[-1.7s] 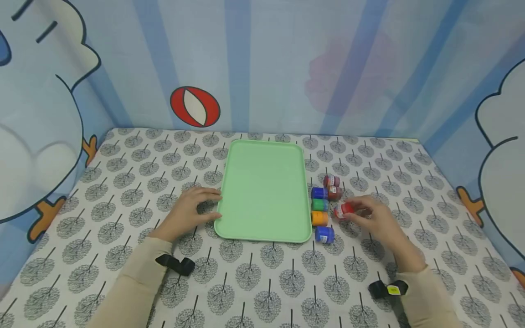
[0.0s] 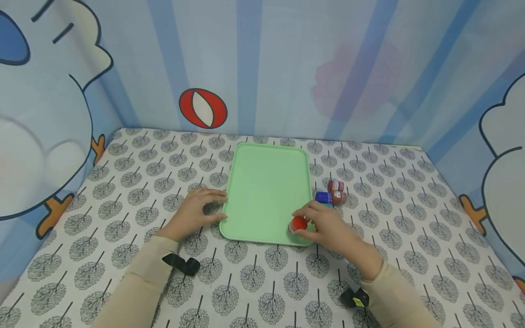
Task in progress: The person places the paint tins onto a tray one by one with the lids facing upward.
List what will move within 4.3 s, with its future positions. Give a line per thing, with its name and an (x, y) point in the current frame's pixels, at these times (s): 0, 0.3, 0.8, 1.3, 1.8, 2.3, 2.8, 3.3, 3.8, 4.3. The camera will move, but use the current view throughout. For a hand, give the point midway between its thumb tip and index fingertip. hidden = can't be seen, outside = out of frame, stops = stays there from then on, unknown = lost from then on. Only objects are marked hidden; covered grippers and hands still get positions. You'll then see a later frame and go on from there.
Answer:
red paint tin: (298, 224) (288, 228) (283, 229) stops
right hand: (291, 220) (282, 222) (275, 223) (279, 219) (297, 211) (315, 218) (326, 229) (324, 234) (325, 234) (327, 226)

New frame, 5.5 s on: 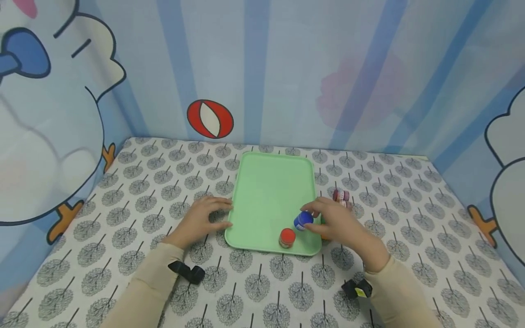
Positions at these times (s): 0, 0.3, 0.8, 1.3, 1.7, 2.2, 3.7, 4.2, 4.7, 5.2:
blue paint tin: (304, 220) (295, 220) (288, 221) stops
right hand: (300, 214) (291, 214) (286, 215) (283, 217) (284, 217) (290, 214) (322, 218) (327, 221) (327, 226) (325, 229)

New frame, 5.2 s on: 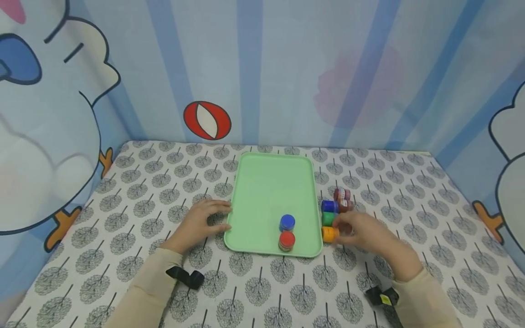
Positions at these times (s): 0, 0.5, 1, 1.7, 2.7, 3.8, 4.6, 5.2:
orange paint tin: (331, 235) (331, 235) (332, 235) (332, 229) (316, 220) (301, 213) (293, 210) (291, 211)
right hand: (327, 229) (326, 232) (327, 231) (327, 223) (313, 214) (297, 208) (289, 207) (286, 208)

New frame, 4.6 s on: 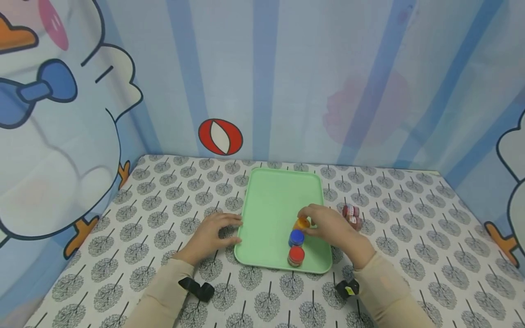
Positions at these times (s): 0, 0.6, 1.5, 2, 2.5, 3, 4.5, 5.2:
right hand: (298, 221) (296, 221) (298, 221) (304, 217) (313, 218) (320, 220) (336, 228) (336, 232)

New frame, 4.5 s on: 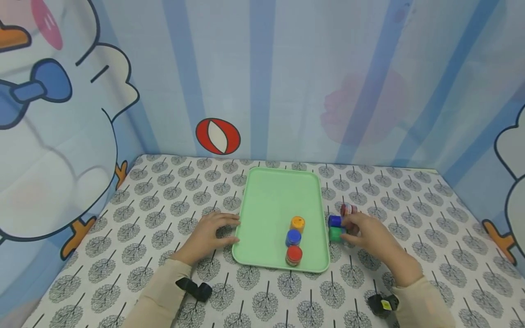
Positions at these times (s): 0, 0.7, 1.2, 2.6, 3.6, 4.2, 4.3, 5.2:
green paint tin: (336, 235) (337, 235) (337, 236) (334, 239) (327, 246) (322, 250) (321, 251) (318, 257)
right hand: (333, 227) (334, 231) (334, 231) (328, 231) (320, 236) (316, 241) (315, 242) (310, 248)

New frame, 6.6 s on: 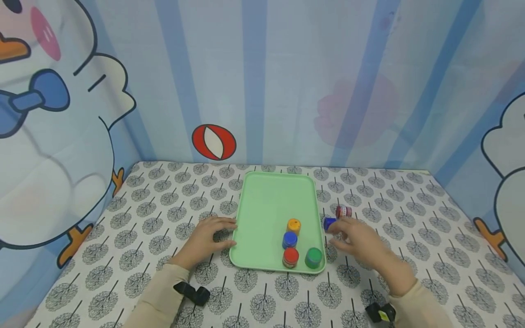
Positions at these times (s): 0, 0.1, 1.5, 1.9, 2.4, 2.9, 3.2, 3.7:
right hand: (323, 231) (325, 230) (342, 217) stops

